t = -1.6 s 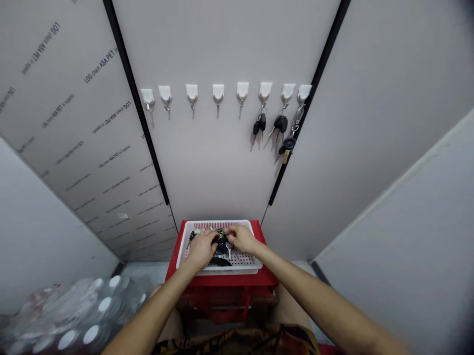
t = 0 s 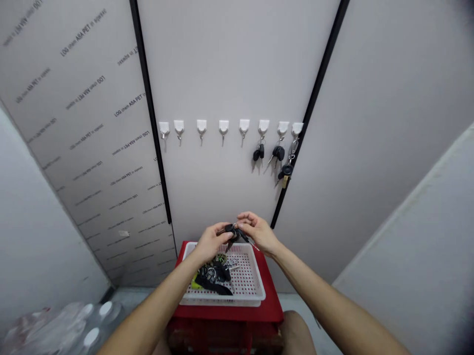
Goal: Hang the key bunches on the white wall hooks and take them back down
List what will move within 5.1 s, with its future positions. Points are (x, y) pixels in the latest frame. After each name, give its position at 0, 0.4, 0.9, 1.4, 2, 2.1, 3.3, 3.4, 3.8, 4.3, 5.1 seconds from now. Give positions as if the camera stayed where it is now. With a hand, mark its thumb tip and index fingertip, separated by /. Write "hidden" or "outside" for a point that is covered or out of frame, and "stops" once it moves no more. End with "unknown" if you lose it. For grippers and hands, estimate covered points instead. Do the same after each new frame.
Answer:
black-headed key bunch with silver key: (233, 233) (237, 194) (239, 149) stops
key bunch with black strap and neon yellow tag: (203, 283) (203, 283) (203, 283) (203, 283) (203, 283) (203, 283) (197, 271) (196, 268) (203, 264) (214, 243) (236, 245)
left hand: (233, 234)/(236, 227) (228, 196)/(229, 189) (231, 156)/(229, 146) (208, 264)/(214, 261) (208, 263)/(213, 263) (208, 263)/(213, 264) (194, 269)/(199, 256) (196, 264)/(199, 252) (202, 256)/(202, 246) (204, 249)/(206, 243) (211, 258)/(213, 265)
right hand: (239, 224)/(239, 218) (242, 186)/(242, 184) (249, 138)/(245, 135) (225, 257)/(222, 256) (235, 268)/(230, 266) (236, 268)/(231, 266) (210, 272)/(203, 263) (209, 272)/(200, 255) (213, 264)/(206, 251) (220, 251)/(218, 233) (238, 250)/(236, 231)

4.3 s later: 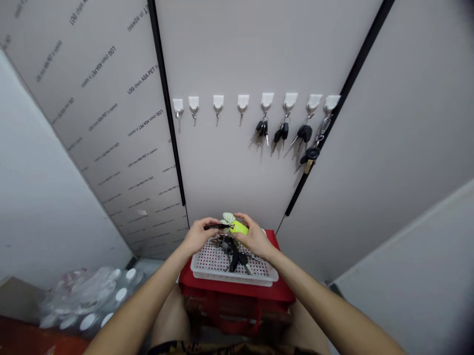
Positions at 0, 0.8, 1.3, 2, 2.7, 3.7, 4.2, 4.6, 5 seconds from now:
key bunch with black strap and neon yellow tag: (233, 226) (253, 229) (240, 241) (248, 170) (245, 176) (236, 173) stops
brass keys on large steel rings: hidden (231, 243) (227, 242) (227, 242) (227, 242) (221, 246) (221, 242) (222, 241) (221, 212)
left hand: (220, 231)/(222, 225) (226, 240)/(228, 246) (241, 209)/(248, 205) (249, 151)/(252, 152) unknown
right hand: (236, 234)/(234, 217) (254, 234)/(252, 217) (239, 214)/(233, 215) (243, 122)/(245, 132) (235, 134)/(240, 143) (228, 253)/(222, 246) (227, 253)/(224, 252) (230, 230)/(230, 233) (232, 209)/(227, 207)

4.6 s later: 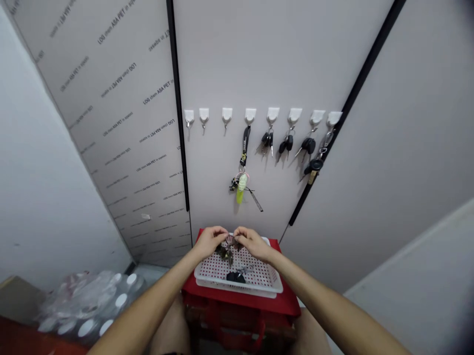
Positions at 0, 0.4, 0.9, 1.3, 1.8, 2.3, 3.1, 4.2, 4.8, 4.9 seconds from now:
brass keys on large steel rings: (227, 248) (228, 219) (224, 143) (225, 149) stops
small black-headed key bunch: (220, 244) (220, 244) (220, 244) (220, 244) (220, 246) (217, 218) (202, 138) stops
black keys with silver clip: (236, 276) (236, 276) (236, 276) (236, 276) (236, 276) (236, 276) (236, 276) (230, 249) (184, 138) (185, 142)
left hand: (228, 236)/(231, 238) (230, 209)/(231, 212) (222, 131)/(221, 129) (218, 152)/(220, 146) (216, 244)/(222, 242) (219, 221)/(225, 217) (200, 148)/(199, 145) (232, 230)/(235, 239) (188, 124)/(192, 132) (190, 127)/(194, 136)
right hand: (235, 237)/(235, 240) (238, 216)/(233, 214) (228, 130)/(225, 134) (231, 140)/(228, 137) (223, 245)/(222, 247) (220, 215)/(219, 221) (206, 127)/(202, 128) (236, 230)/(232, 230) (244, 225)/(241, 227) (246, 227)/(243, 229)

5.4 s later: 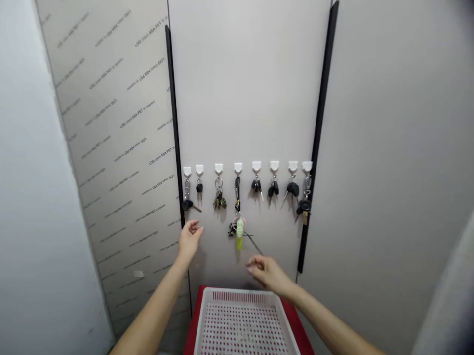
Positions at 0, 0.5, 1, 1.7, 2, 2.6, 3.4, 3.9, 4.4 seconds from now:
black-headed key bunch with silver key: (256, 186) (256, 186) (256, 186) (256, 186) (256, 186) (256, 186) (259, 174) (259, 164) (235, 218)
key bunch with black strap and neon yellow tag: (238, 227) (238, 227) (238, 227) (238, 227) (238, 227) (238, 227) (234, 224) (226, 261) (229, 306)
brass keys on large steel rings: (219, 197) (219, 197) (219, 197) (219, 197) (215, 194) (250, 326) stops
small black-headed key bunch: (199, 188) (199, 188) (199, 188) (187, 166) (207, 214) hidden hidden hidden hidden
black keys with silver clip: (188, 201) (188, 201) (186, 198) (183, 185) (197, 239) hidden hidden hidden hidden
left hand: (201, 225)/(199, 219) (248, 213)/(228, 177) (197, 203)/(189, 193) (189, 173)/(189, 178) (207, 222)/(202, 229) (234, 277)/(239, 272) (238, 181)/(240, 184) (230, 219)/(233, 223) (232, 253)/(235, 261)
right hand: (248, 267)/(246, 265) (261, 207)/(271, 175) (238, 201)/(240, 192) (220, 187)/(220, 188) (215, 179)/(214, 184) (250, 258)/(245, 262) (273, 174)/(271, 179) (268, 159)/(266, 163) (249, 212)/(246, 215)

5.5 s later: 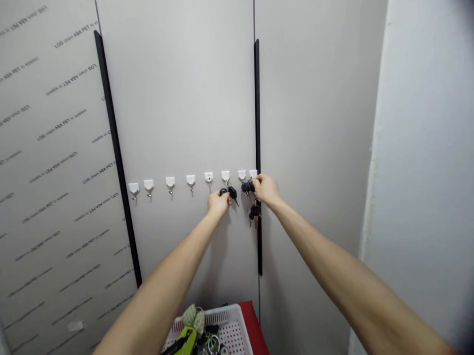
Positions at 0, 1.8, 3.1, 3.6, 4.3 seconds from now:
key bunch with carabiner and brass padlock: (255, 210) (254, 208) (224, 346) (224, 346) hidden
left hand: (228, 193)/(230, 197) (236, 300)/(244, 300) (199, 265)/(204, 283) (193, 220)/(201, 248) (214, 338)/(221, 340)
right hand: (252, 180)/(250, 183) (252, 206)/(253, 204) (225, 260)/(226, 278) (229, 216)/(227, 245) (222, 331)/(221, 338)

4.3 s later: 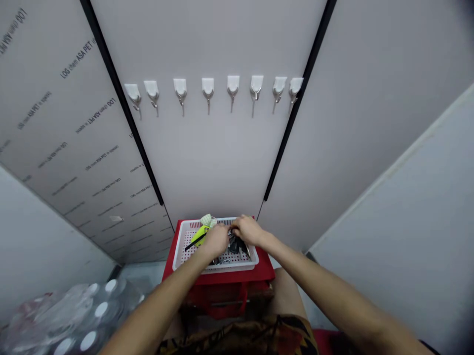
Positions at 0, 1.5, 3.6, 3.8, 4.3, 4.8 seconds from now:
key bunch with large black heads: hidden hidden (280, 111) (272, 123) stops
left hand: (228, 235)/(233, 236) (241, 205)/(244, 198) (274, 116)/(277, 109) (264, 136)/(266, 127) (234, 251)/(238, 245) (242, 226)/(247, 218)

